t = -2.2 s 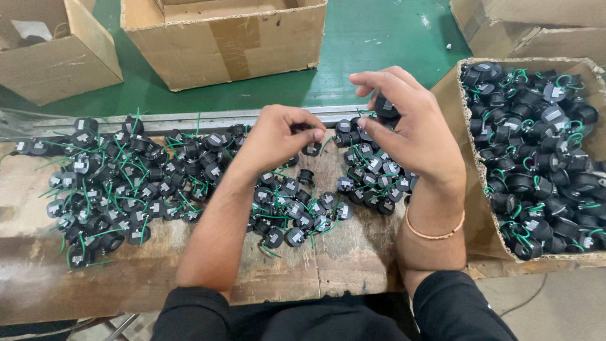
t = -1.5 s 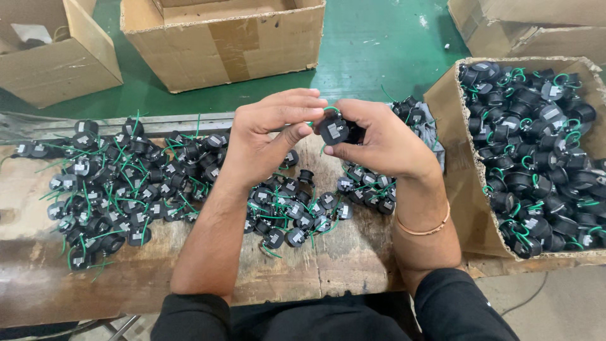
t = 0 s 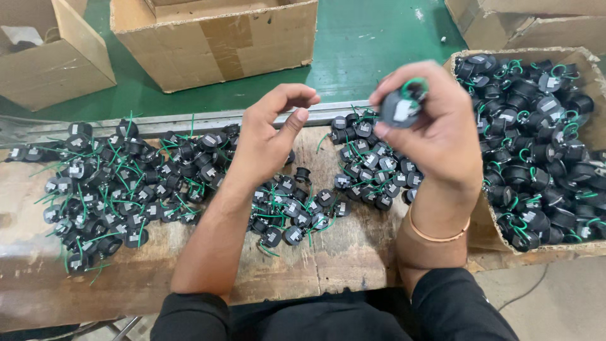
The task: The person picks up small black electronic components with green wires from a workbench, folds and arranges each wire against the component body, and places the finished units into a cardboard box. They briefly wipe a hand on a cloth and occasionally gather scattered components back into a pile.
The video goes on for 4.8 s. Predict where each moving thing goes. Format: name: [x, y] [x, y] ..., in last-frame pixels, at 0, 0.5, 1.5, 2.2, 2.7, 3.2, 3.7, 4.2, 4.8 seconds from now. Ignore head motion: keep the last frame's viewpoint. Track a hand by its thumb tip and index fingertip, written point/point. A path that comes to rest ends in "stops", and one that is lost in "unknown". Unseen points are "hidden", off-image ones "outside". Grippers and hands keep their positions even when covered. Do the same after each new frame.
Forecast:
grey cloth: [428, 132] [428, 132] [421, 110] [289, 138] [284, 119] [296, 189] [284, 211] [309, 159] [284, 167]
left hand: [307, 109]/[312, 94] [323, 188]/[337, 162] [320, 175]/[326, 144] [309, 120]/[317, 90] [248, 110]/[274, 65] [278, 130]/[308, 73] [265, 120]/[259, 60] [279, 127]/[285, 70] [277, 126]/[234, 56]
right hand: [383, 124]/[397, 82] outside/[588, 52] [424, 135]/[426, 134] [282, 145]/[297, 118] [285, 125]/[293, 119] [294, 148]/[312, 139] [288, 164]/[293, 164] [352, 133]/[352, 114] [283, 141]/[289, 143]

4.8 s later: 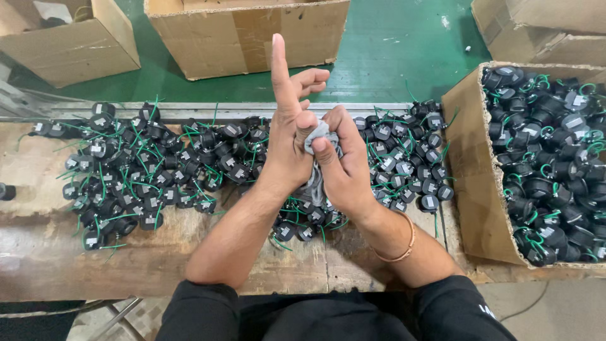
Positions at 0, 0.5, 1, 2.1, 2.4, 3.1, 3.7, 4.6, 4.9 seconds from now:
grey cloth: [318, 161] [324, 149] [348, 127] [318, 94] stops
black component with green wire: hidden hidden hidden hidden [366, 164] [357, 164] [375, 152] [362, 158] [374, 142]
black component with green wire: hidden hidden hidden hidden hidden hidden hidden [343, 151] [349, 138]
left hand: [315, 120]/[273, 48] [290, 128]/[290, 48] [277, 100]/[287, 62] [355, 164]/[366, 137] [369, 159]/[369, 153] [343, 135]/[345, 129] [355, 139]/[337, 134] [331, 116]/[335, 109] [335, 126]/[346, 116]
right hand: [315, 136]/[317, 139] [313, 149]/[324, 148] [365, 102]/[360, 89] [468, 123]/[488, 101] [432, 127]/[452, 105] [351, 187]/[348, 157] [360, 164]/[375, 144] [343, 182]/[331, 146] [347, 163]/[340, 131]

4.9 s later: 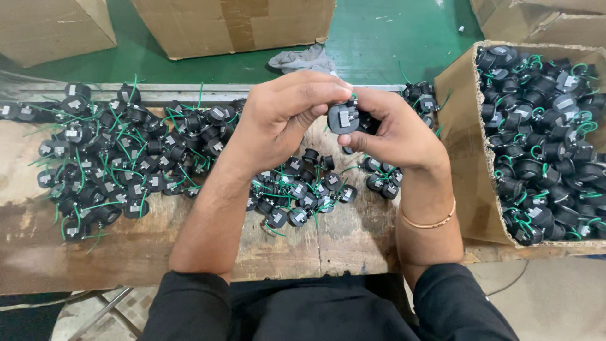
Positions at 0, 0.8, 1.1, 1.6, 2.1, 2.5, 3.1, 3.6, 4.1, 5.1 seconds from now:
black component with green wire: [343, 118] [393, 112] [400, 113] [353, 139] [374, 114] [372, 115] [349, 127] [331, 137] hidden hidden
black component with green wire: hidden [324, 162] [322, 167] [332, 138] [346, 119] [346, 121] [288, 152] [308, 147] [326, 149] hidden
black component with green wire: hidden hidden hidden hidden hidden hidden hidden hidden [287, 138] [308, 133]
left hand: [328, 105]/[340, 93] [307, 160]/[319, 135] [320, 163]/[324, 158] [325, 97]/[332, 91] [334, 114]/[326, 101] [335, 112]/[322, 98] [400, 229]/[413, 213] [408, 240]/[421, 234] [380, 250]/[398, 216] [309, 123]/[303, 120]
right hand: [340, 145]/[333, 111] [373, 128]/[376, 82] [379, 118]/[361, 101] [325, 175]/[321, 127] [325, 141]/[342, 100] [325, 144]/[344, 100] [284, 171]/[280, 137] [295, 176]/[300, 136] [338, 159]/[327, 137] [483, 92]/[509, 52]

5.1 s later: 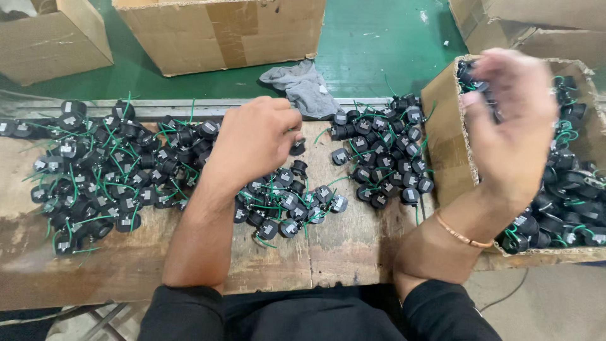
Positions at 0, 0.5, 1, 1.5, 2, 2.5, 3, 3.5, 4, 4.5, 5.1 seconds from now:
black component with green wire: [296, 146] [308, 159] [329, 154] [375, 132] [410, 125] [341, 141] hidden hidden hidden hidden hidden
black component with green wire: hidden hidden hidden hidden hidden [328, 121] [341, 148] [336, 148] [397, 134] [417, 126] [342, 154]
black component with green wire: hidden hidden hidden hidden hidden hidden hidden hidden hidden [321, 195] [321, 166]
left hand: [295, 137]/[290, 134] [303, 129]/[319, 118] [335, 139]/[315, 131] [296, 155]/[312, 147] [294, 172]/[297, 158] [327, 120]/[335, 98] [329, 139]/[327, 126] [335, 137]/[316, 125] [324, 209]/[337, 189] [323, 197]/[332, 193] [324, 135]/[309, 117]
right hand: [460, 105]/[481, 68] [302, 188]/[298, 156] [318, 160]/[322, 139] [354, 147]/[360, 96] [385, 135]/[390, 98] [322, 154]/[324, 96] [332, 174]/[344, 133] [321, 163]/[339, 125] [362, 143]/[395, 88] [373, 130]/[382, 110] [316, 195]/[314, 151]

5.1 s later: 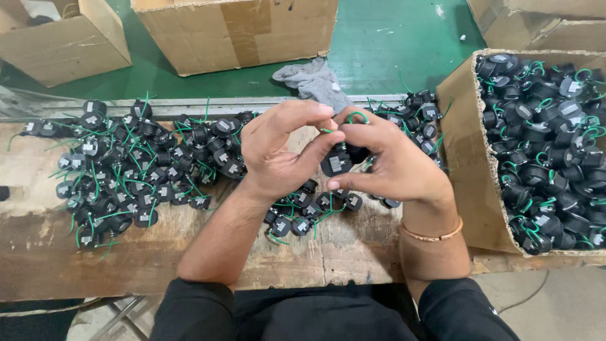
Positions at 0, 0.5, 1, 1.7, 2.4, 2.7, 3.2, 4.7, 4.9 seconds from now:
black component with green wire: [357, 151] [370, 136] [398, 117] [434, 97] hidden hidden hidden [421, 98] [414, 99]
black component with green wire: [335, 163] [345, 132] [369, 138] [487, 101] [369, 151] [369, 143] [400, 146] [471, 82] [464, 85]
black component with green wire: hidden hidden hidden [301, 142] [334, 144] [339, 132] [364, 136] [464, 67] [454, 68]
left hand: [339, 132]/[324, 113] [339, 142]/[328, 129] [316, 155]/[307, 137] [293, 140]/[292, 137] [328, 120]/[326, 110] [336, 137]/[322, 123] [302, 120]/[288, 98] [284, 129]/[279, 127] [295, 122]/[290, 119]
right hand: [330, 192]/[329, 148] [333, 158]/[345, 117] [348, 167]/[367, 123] [460, 96]/[460, 92] [328, 173]/[328, 132] [328, 158]/[331, 119] [350, 160]/[354, 124] [471, 82]/[463, 65] [463, 81]/[452, 59]

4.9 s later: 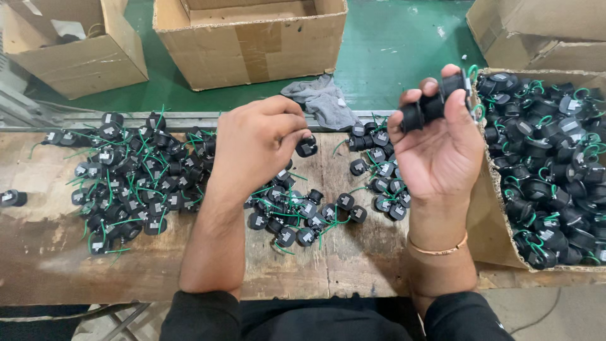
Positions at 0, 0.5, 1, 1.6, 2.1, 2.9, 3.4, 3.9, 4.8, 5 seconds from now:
black component with green wire: [417, 115] [313, 172] [329, 164] [325, 162] [365, 136] hidden hidden hidden hidden hidden
black component with green wire: [464, 102] [352, 147] [367, 139] [368, 145] [414, 122] hidden hidden hidden hidden hidden
black component with green wire: [454, 86] [319, 133] [346, 115] [345, 127] [395, 100] hidden hidden hidden hidden hidden
black component with green wire: [306, 146] [293, 149] [324, 139] [318, 145] [364, 110] outside hidden hidden hidden hidden
left hand: [304, 135]/[299, 131] [294, 111]/[287, 102] [297, 112]/[313, 96] [319, 132]/[303, 124] [319, 116]/[300, 104] [335, 118]/[322, 105] [330, 118]/[322, 98] [337, 184]/[353, 147] [341, 202]/[342, 200] [332, 195]/[334, 191]
right hand: [463, 99]/[452, 78] [330, 158]/[310, 119] [341, 152]/[335, 105] [327, 154]/[336, 115] [380, 125]/[389, 83] outside outside outside [409, 193]/[449, 165] [403, 188]/[437, 167]

